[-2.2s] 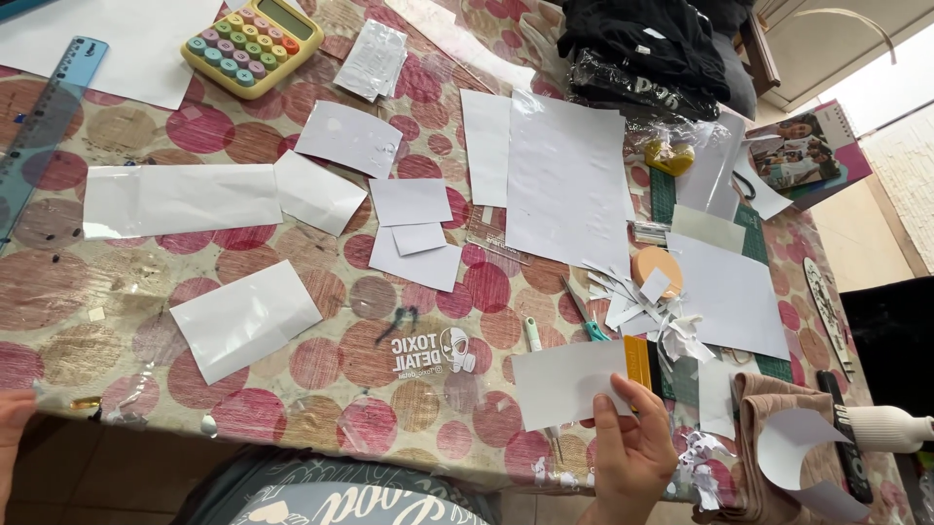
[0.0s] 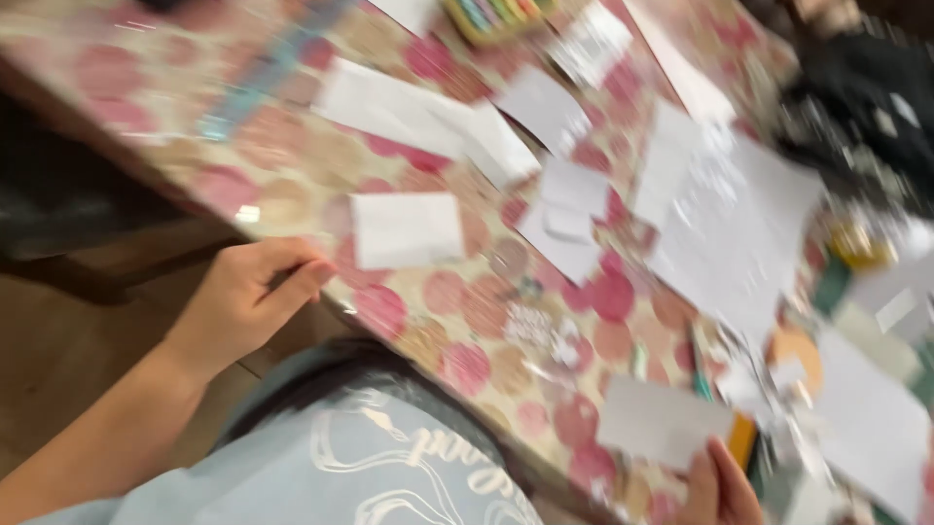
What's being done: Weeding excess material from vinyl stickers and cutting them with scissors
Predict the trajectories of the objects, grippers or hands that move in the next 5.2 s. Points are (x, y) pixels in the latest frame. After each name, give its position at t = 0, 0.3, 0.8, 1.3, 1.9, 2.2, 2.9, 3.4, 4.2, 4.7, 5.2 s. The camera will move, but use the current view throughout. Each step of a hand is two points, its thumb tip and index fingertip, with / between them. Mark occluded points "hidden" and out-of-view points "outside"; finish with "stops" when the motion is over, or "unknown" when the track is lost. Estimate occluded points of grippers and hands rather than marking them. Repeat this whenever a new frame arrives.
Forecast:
small white backing paper card: (664, 423) (683, 425) (671, 395) (570, 344) (544, 332) (540, 339) (538, 333) (544, 343) (658, 328) (633, 318) (625, 292)
clear Toxic Detail vinyl sticker: (543, 332) (543, 332) (543, 332) (543, 332) hidden hidden hidden hidden (645, 330) (623, 320) (617, 298)
teal-handled scissors: (700, 375) (700, 375) (700, 375) (700, 375) (700, 375) (700, 375) (700, 375) (700, 375) (702, 394) (684, 394) (621, 438)
left hand: (328, 268)/(324, 287) (341, 285)/(340, 282) (400, 318)/(416, 304) (460, 345)/(486, 345) (452, 336)/(507, 330) (451, 363)/(495, 343) (456, 359)/(497, 331) (485, 387)/(520, 356) (625, 346)/(685, 304) (614, 350)/(646, 320) (615, 333)/(648, 303)
right hand: (701, 457)/(715, 446) (705, 464)/(728, 461) (694, 433)/(706, 436) (596, 373)/(606, 364) (567, 368)/(581, 361) (560, 366)/(573, 360) (520, 369)/(572, 317) (565, 357)/(590, 311) (706, 437)/(716, 436) (696, 436)/(705, 428) (602, 489)/(571, 457)

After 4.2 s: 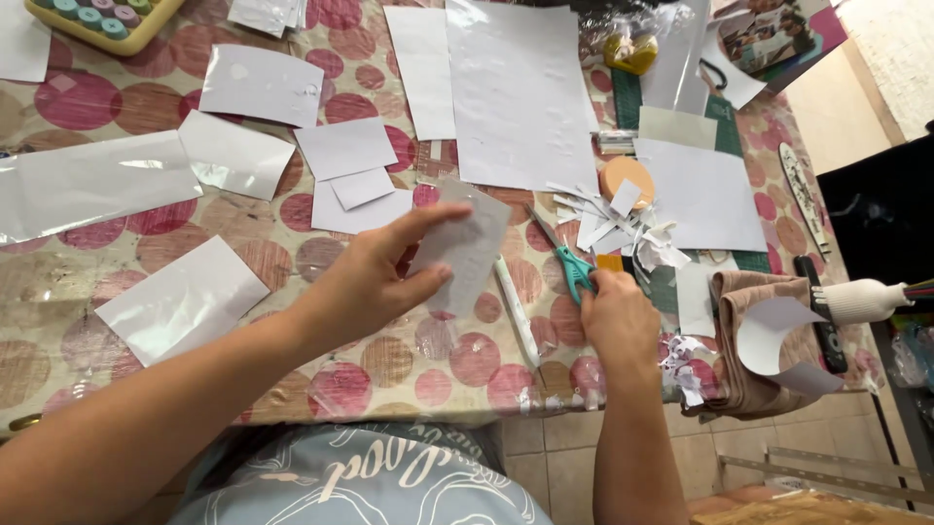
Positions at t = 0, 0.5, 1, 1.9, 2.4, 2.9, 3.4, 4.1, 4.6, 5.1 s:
small white backing paper card: (461, 248) (440, 250) (414, 234) (427, 253) (439, 268) (448, 281) (454, 296) (454, 307) (451, 325) (422, 320)
clear Toxic Detail vinyl sticker: (461, 251) (442, 253) (423, 238) (438, 257) (449, 270) (458, 283) (464, 298) (462, 309) (457, 326) (431, 321)
teal-handled scissors: (565, 257) (557, 262) (502, 349) (482, 339) (495, 333) (506, 318) (512, 301) (514, 297) (596, 283) (520, 368)
left hand: (445, 281)/(470, 213) (442, 288)/(452, 245) (426, 276)/(439, 232) (437, 296)/(450, 245) (444, 309)/(461, 258) (448, 322)/(476, 273) (455, 338)/(476, 286) (456, 345)/(481, 292) (445, 364)/(470, 340) (421, 319)/(464, 307)
right hand: (582, 290)/(591, 282) (580, 291)/(585, 279) (501, 404)/(477, 389) (463, 382)/(465, 399) (467, 370)/(472, 385) (477, 356)/(480, 366) (477, 343)/(481, 350) (475, 341)/(475, 343) (511, 301)/(542, 274) (517, 425)/(524, 418)

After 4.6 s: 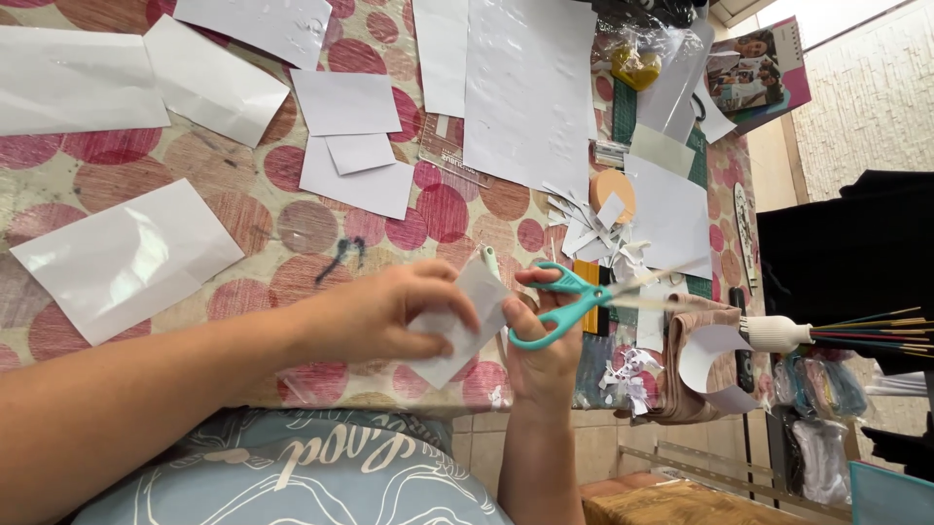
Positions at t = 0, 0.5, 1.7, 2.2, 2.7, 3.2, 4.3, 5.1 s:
small white backing paper card: (454, 321) (426, 312) (420, 360) (454, 292) (468, 288) (457, 270) (450, 243) (454, 265)
clear Toxic Detail vinyl sticker: (454, 321) (426, 312) (420, 360) (454, 292) (468, 288) (457, 270) (450, 243) (454, 265)
teal-handled scissors: (595, 296) (507, 369) (500, 353) (550, 298) (620, 264) (579, 272) (501, 312) (510, 306)
left hand: (443, 362)/(472, 340) (425, 312)/(472, 305) (422, 351)/(471, 349) (454, 305)/(460, 203) (445, 330)/(490, 276) (445, 297)/(468, 273) (441, 269)/(464, 240) (447, 289)/(473, 255)
right hand: (510, 301)/(543, 277) (501, 428)/(502, 418) (475, 403)/(496, 410) (457, 340)/(488, 293) (529, 282)/(569, 253) (500, 300)/(527, 270) (476, 358)/(473, 366) (472, 335)/(476, 354)

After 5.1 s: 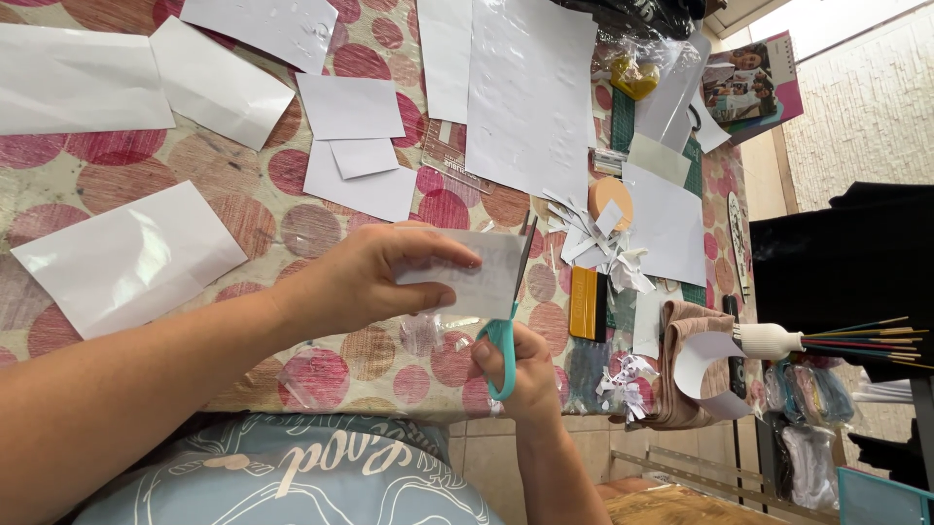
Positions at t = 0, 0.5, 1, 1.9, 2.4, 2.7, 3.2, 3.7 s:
small white backing paper card: (458, 273) (475, 266) (452, 234) (459, 244) (463, 257) (461, 267) (479, 278) (467, 295)
clear Toxic Detail vinyl sticker: (458, 273) (475, 266) (452, 234) (459, 244) (463, 257) (461, 267) (479, 278) (467, 295)
teal-handled scissors: (511, 314) (570, 287) (530, 287) (481, 321) (488, 314) (495, 301) (513, 288) (571, 265)
left hand: (451, 297)/(478, 264) (454, 291)/(489, 257) (440, 301)/(476, 256) (446, 311)/(475, 263) (453, 321)/(482, 261) (454, 336)/(486, 276) (469, 345)/(500, 289) (450, 318)/(477, 316)
right hand: (473, 342)/(476, 360) (482, 304)/(492, 266) (499, 334)/(475, 349) (454, 361)/(458, 373) (447, 351)/(454, 373) (454, 337)/(454, 352) (469, 329)/(469, 327) (555, 301)/(564, 312)

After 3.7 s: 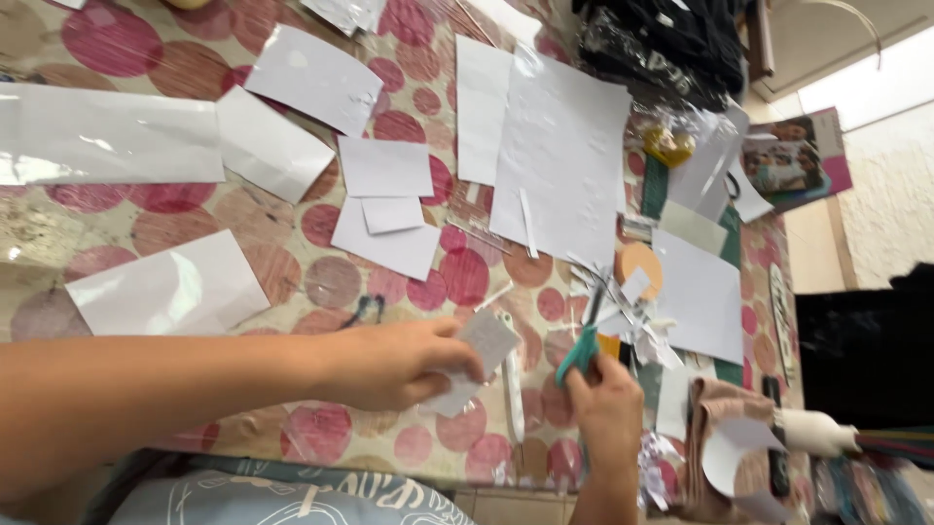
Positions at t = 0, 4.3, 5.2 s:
teal-handled scissors: (588, 332) (544, 303) (544, 303)
glossy white rectangular sheet: (168, 292) (624, 226) hidden
right hand: (568, 369)/(577, 381) (659, 255)/(661, 270) (470, 220)/(478, 183)

